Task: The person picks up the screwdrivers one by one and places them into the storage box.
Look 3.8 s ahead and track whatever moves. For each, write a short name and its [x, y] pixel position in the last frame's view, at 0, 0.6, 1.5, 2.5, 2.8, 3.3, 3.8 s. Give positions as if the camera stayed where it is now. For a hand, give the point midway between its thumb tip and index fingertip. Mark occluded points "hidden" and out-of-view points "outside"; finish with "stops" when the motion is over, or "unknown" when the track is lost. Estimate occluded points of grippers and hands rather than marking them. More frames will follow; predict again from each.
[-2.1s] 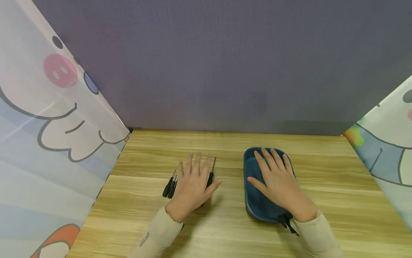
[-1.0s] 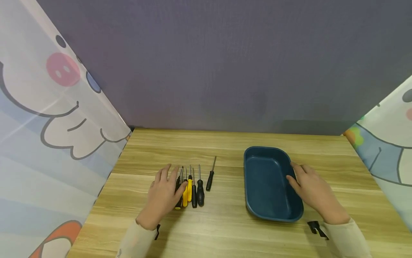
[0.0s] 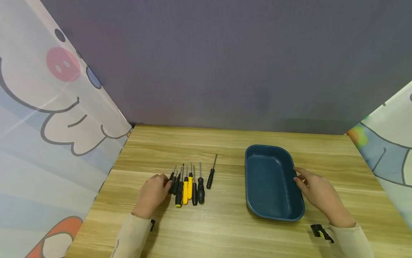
small black screwdriver: [171, 178] [170, 176] [219, 164] [278, 163] [282, 167] [280, 179] [278, 190]
left hand: [166, 186] [165, 188] [218, 174] [277, 174] [284, 179] [288, 184] [286, 185]

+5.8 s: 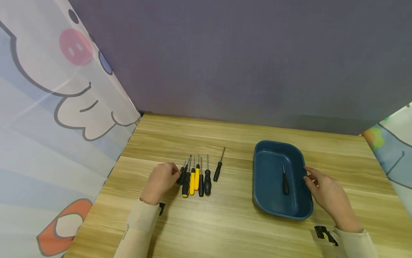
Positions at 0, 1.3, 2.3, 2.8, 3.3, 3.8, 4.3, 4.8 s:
short black screwdriver: [181, 173] [176, 170] [184, 163] [210, 155] [250, 154] [283, 163] [280, 170] [276, 176]
left hand: [176, 176] [173, 180] [181, 174] [208, 166] [249, 163] [283, 174] [286, 179] [283, 176]

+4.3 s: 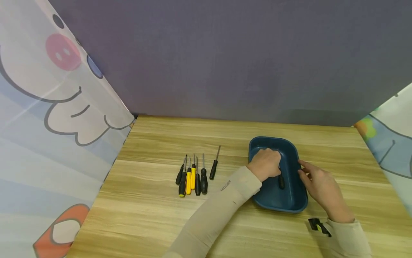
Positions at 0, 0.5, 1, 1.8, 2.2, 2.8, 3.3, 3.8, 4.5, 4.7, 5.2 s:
short black screwdriver: [274, 165] [271, 171] [268, 177] stops
slim long-shaft black screwdriver: [215, 163] [215, 163] [215, 163] [215, 163] [216, 162] [215, 162] [217, 161] [235, 158] [271, 162] [273, 179] [276, 181]
left hand: [280, 174] [277, 171] [258, 168] [216, 169] [213, 170] [213, 170] [216, 168] [235, 164] [274, 171] [281, 175] [286, 175]

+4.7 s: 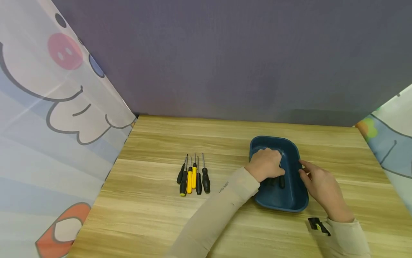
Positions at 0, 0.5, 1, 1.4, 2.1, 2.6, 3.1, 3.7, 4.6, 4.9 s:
small black screwdriver: [181, 171] [181, 171] [181, 171] [181, 171] [181, 171] [181, 171] [182, 170] [179, 168] [202, 159] [225, 157]
left hand: [282, 174] [286, 174] [283, 175] [264, 174] [204, 177] [176, 175] [176, 180] [176, 179] [200, 169] [224, 165]

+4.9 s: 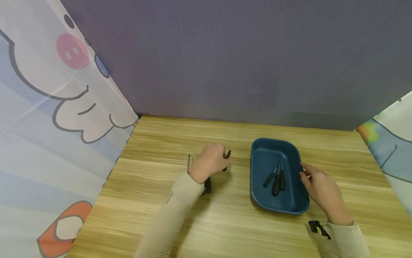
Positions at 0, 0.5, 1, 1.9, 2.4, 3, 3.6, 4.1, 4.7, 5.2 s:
small black screwdriver: [227, 158] [268, 160] [276, 170] [288, 187] [288, 182] stops
thick-handled black screwdriver: [207, 175] [207, 175] [207, 175] [207, 175] [207, 175] [207, 175] [207, 175] [208, 176] [209, 173] [219, 169]
left hand: [226, 166] [268, 169] [290, 175] [295, 179] [274, 175] [234, 177] [209, 182] [207, 182] [207, 179] [218, 175]

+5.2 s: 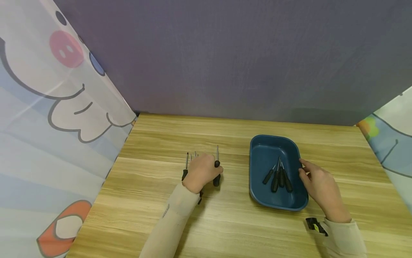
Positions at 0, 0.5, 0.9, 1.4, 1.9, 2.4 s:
thick-handled black screwdriver: [217, 168] [248, 160] [272, 162] [275, 175] stops
left hand: [216, 174] [250, 164] [276, 166] [286, 170] [284, 169] [274, 168]

